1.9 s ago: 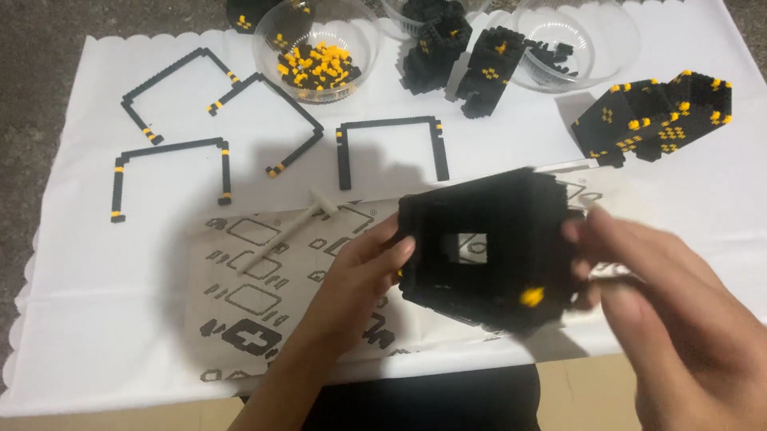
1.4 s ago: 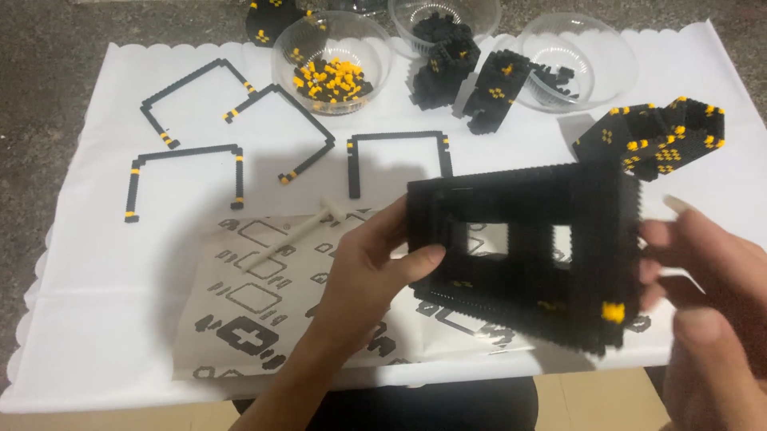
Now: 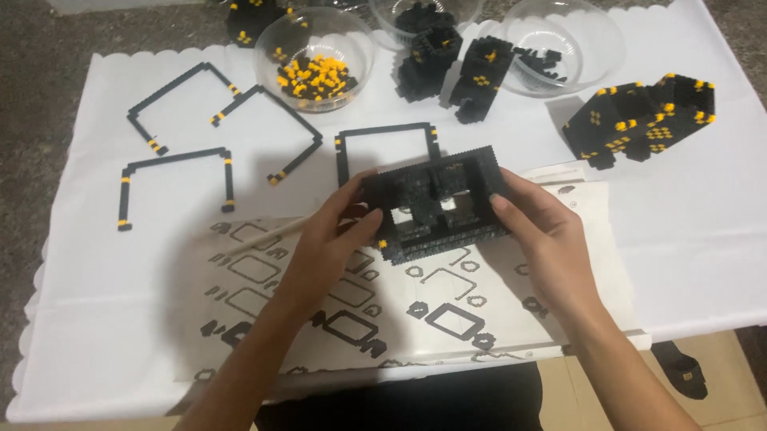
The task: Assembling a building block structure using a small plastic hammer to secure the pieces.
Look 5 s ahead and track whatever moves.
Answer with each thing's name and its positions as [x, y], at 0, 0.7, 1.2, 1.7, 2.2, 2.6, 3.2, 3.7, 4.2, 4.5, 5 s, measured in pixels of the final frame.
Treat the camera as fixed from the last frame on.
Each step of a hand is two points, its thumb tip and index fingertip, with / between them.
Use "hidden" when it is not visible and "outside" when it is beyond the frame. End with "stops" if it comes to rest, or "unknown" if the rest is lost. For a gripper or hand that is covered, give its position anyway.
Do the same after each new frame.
black box-shaped block structure: [436, 206] [479, 207] [476, 213] [469, 217] [470, 225] [459, 239] [433, 251] [434, 243] [459, 225] [458, 216] [452, 205]
small white plastic hammer: [271, 235] [271, 235] [271, 235] [299, 229] [274, 236] [265, 245] stops
left hand: [384, 214]/[375, 171] [422, 345]/[404, 281] [420, 355]/[401, 296] [292, 249]/[285, 222] [249, 253]/[248, 229] [339, 243]/[347, 214] [370, 230]/[376, 198] [371, 233]/[372, 193] [383, 250]/[371, 186] [395, 253]/[374, 179] [397, 228]/[376, 174]
right hand: [490, 201]/[496, 172] [544, 200]/[560, 155] [535, 208]/[536, 180] [526, 219]/[527, 191] [514, 234]/[514, 183] [468, 191]/[451, 164] [490, 197]/[468, 173] [472, 317]/[528, 180] [536, 239]/[521, 163] [532, 216]/[506, 174] [534, 176]/[480, 184]

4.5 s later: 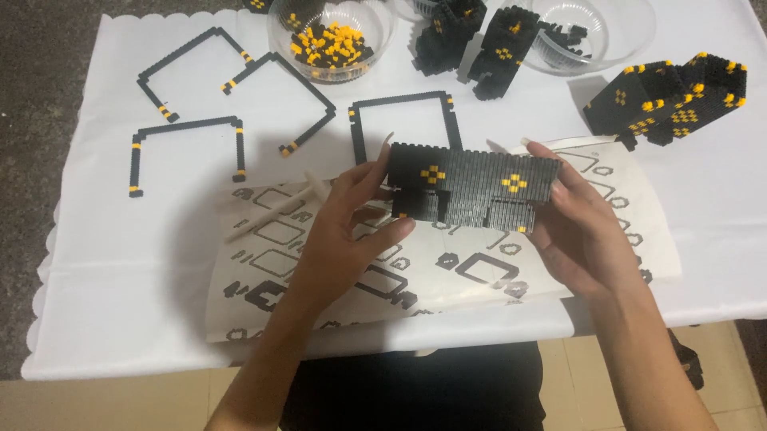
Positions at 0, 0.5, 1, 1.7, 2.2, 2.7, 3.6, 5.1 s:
black box-shaped block structure: [472, 188] [466, 177] [456, 182] [458, 180] [460, 178] [459, 180] stops
left hand: [407, 222]/[388, 146] [410, 198]/[389, 143] [393, 180]/[381, 166] [395, 176]/[385, 161] [395, 184]/[388, 156] [393, 181]/[387, 161] [398, 169]/[385, 160] [388, 239]/[382, 172]
right hand: [549, 189]/[523, 148] [553, 148]/[495, 158] [523, 161]/[483, 192] [526, 160]/[489, 198] [532, 165]/[494, 196] [538, 162]/[494, 193] [538, 157]/[497, 193] [503, 242]/[521, 137]

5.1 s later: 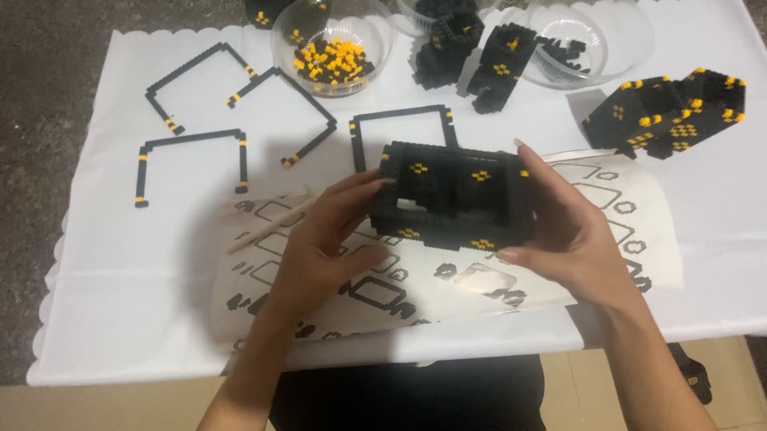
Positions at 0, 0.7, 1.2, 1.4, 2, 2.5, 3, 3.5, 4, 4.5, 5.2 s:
black box-shaped block structure: [452, 196] [455, 208] [458, 207] [459, 208] [459, 209] [461, 208] [459, 208] [458, 209] [458, 209] [456, 211] [459, 216]
small white plastic hammer: [276, 221] [276, 221] [276, 221] [276, 221] [276, 221] [276, 221] [276, 221] [276, 221] [276, 221] [276, 221] [378, 175]
left hand: [386, 251]/[380, 186] [397, 259]/[393, 207] [399, 259]/[395, 206] [399, 259]/[397, 205] [398, 259]/[397, 206] [397, 256]/[397, 201] [396, 254]/[397, 200] [395, 256]/[396, 203] [396, 255]/[396, 203] [356, 244]/[349, 198] [353, 195]/[376, 155]
right hand: [500, 255]/[518, 152] [495, 275]/[513, 162] [537, 173]/[503, 167] [516, 162]/[489, 186] [509, 183]/[483, 178] [512, 183]/[482, 173] [525, 175]/[527, 185] [519, 189]/[492, 173] [514, 186]/[492, 173] [516, 186]/[499, 167] [527, 210]/[508, 190]

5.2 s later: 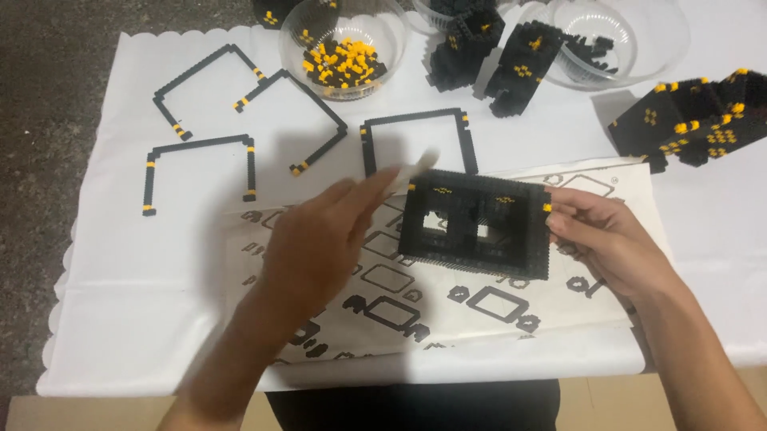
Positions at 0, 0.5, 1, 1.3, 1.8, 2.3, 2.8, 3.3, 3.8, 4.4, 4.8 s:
black box-shaped block structure: [476, 225] [476, 224] [476, 223] [474, 224] [475, 224] [474, 223] [477, 223] [507, 220] [516, 251] [511, 242] [511, 242]
small white plastic hammer: [393, 186] [396, 181] [381, 179] [380, 199] [391, 197] [380, 194] [282, 208] [272, 234] [266, 240] [259, 247] [259, 247]
black U-shaped block frame with yellow marks near its corners: [413, 116] [413, 116] [413, 116] [413, 116] [413, 116] [413, 116] [413, 116] [413, 116] [413, 116] [428, 117] [440, 131]
left hand: [366, 206]/[391, 164] [375, 201]/[397, 163] [353, 208]/[377, 162] [356, 221]/[379, 180] [360, 220]/[390, 180] [348, 221]/[378, 178] [258, 239]/[283, 198] [259, 252]/[266, 225] [314, 193]/[315, 163] [383, 138]/[365, 126] [390, 134]/[393, 133]
right hand: [550, 221]/[530, 198] [550, 221]/[531, 199] [552, 222]/[541, 205] [550, 224]/[537, 202] [551, 224]/[532, 201] [551, 224]/[534, 205] [551, 200]/[529, 190] [572, 195]/[553, 201] [574, 218]/[555, 212] [570, 209]/[565, 207] [571, 209]/[556, 208]

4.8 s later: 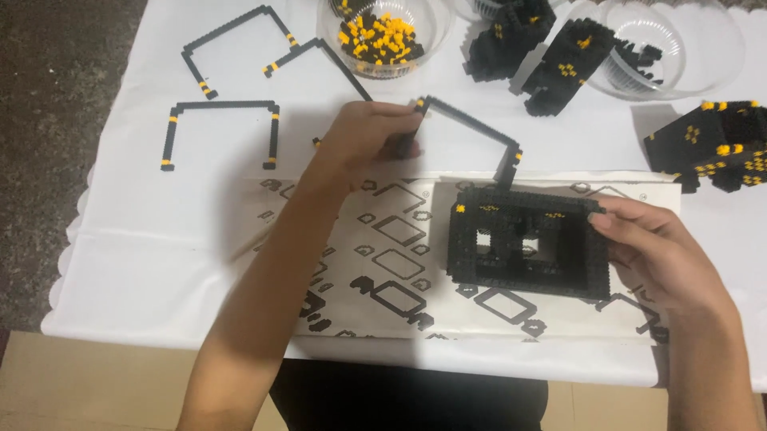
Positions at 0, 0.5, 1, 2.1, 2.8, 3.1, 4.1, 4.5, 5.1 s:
small white plastic hammer: [251, 245] [251, 245] [251, 245] [251, 245] [251, 245] [251, 245] [251, 245] [251, 245] [271, 224]
black U-shaped block frame with yellow marks near its corners: [472, 122] [484, 43] [519, 49] [550, 101] [561, 171] [563, 177] [548, 185] [542, 185] [527, 190]
left hand: [421, 119]/[424, 118] [392, 81]/[397, 66] [408, 98]/[416, 84] [458, 145]/[457, 130] [483, 216]/[473, 174] [483, 223]/[481, 185] [480, 232]/[471, 177] [478, 228]/[459, 168] [376, 207]/[372, 177]
right hand: [594, 218]/[579, 216] [595, 223]/[575, 196] [572, 187]/[568, 165] [620, 227]/[605, 199] [629, 278]/[624, 244] [623, 278]/[620, 249] [615, 281]/[622, 239] [612, 275]/[606, 239] [617, 269]/[593, 231]

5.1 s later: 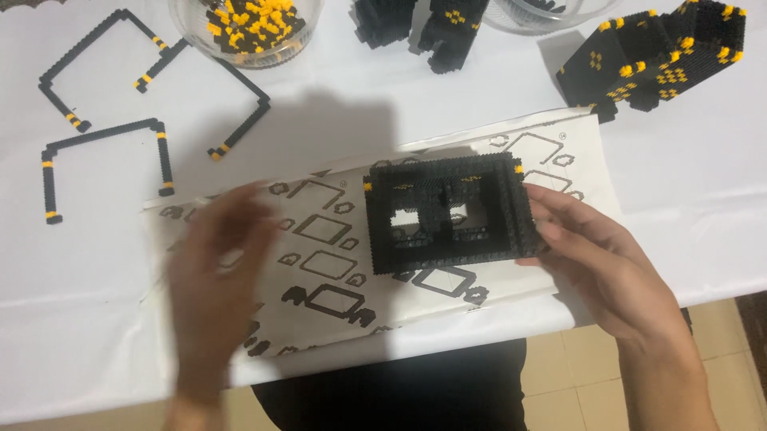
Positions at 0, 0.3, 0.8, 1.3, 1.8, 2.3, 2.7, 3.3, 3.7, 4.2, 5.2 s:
black box-shaped block structure: [449, 213] [448, 214] [424, 210] [424, 214] [370, 215] [331, 217] [330, 219] [326, 218] [325, 225] [327, 216] [382, 191]
small white plastic hammer: [184, 252] [182, 253] [179, 225] [483, 266] [382, 243] [321, 281] [322, 330] [331, 326] [338, 306] [366, 277] [261, 243]
black U-shaped block frame with yellow marks near its corners: [442, 163] [441, 165] [424, 159] [427, 164] [389, 167] [358, 176] [355, 179] [351, 180] [353, 180] [354, 174] [354, 145]
left hand: [277, 223]/[264, 191] [184, 278]/[155, 249] [157, 279]/[185, 256] [426, 305]/[460, 266] [349, 291]/[373, 239] [288, 342]/[306, 287] [281, 384]/[303, 336] [288, 375]/[315, 326] [281, 366]/[312, 314] [306, 331]/[342, 280] [239, 300]/[263, 265]
right hand: [546, 227]/[519, 190] [535, 231]/[512, 196] [507, 232]/[489, 191] [516, 250]/[492, 207] [431, 282]/[456, 213] [380, 295]/[403, 213] [387, 277]/[386, 228] [386, 273]/[385, 249] [394, 287]/[385, 229] [398, 291]/[401, 225] [449, 247]/[446, 240]

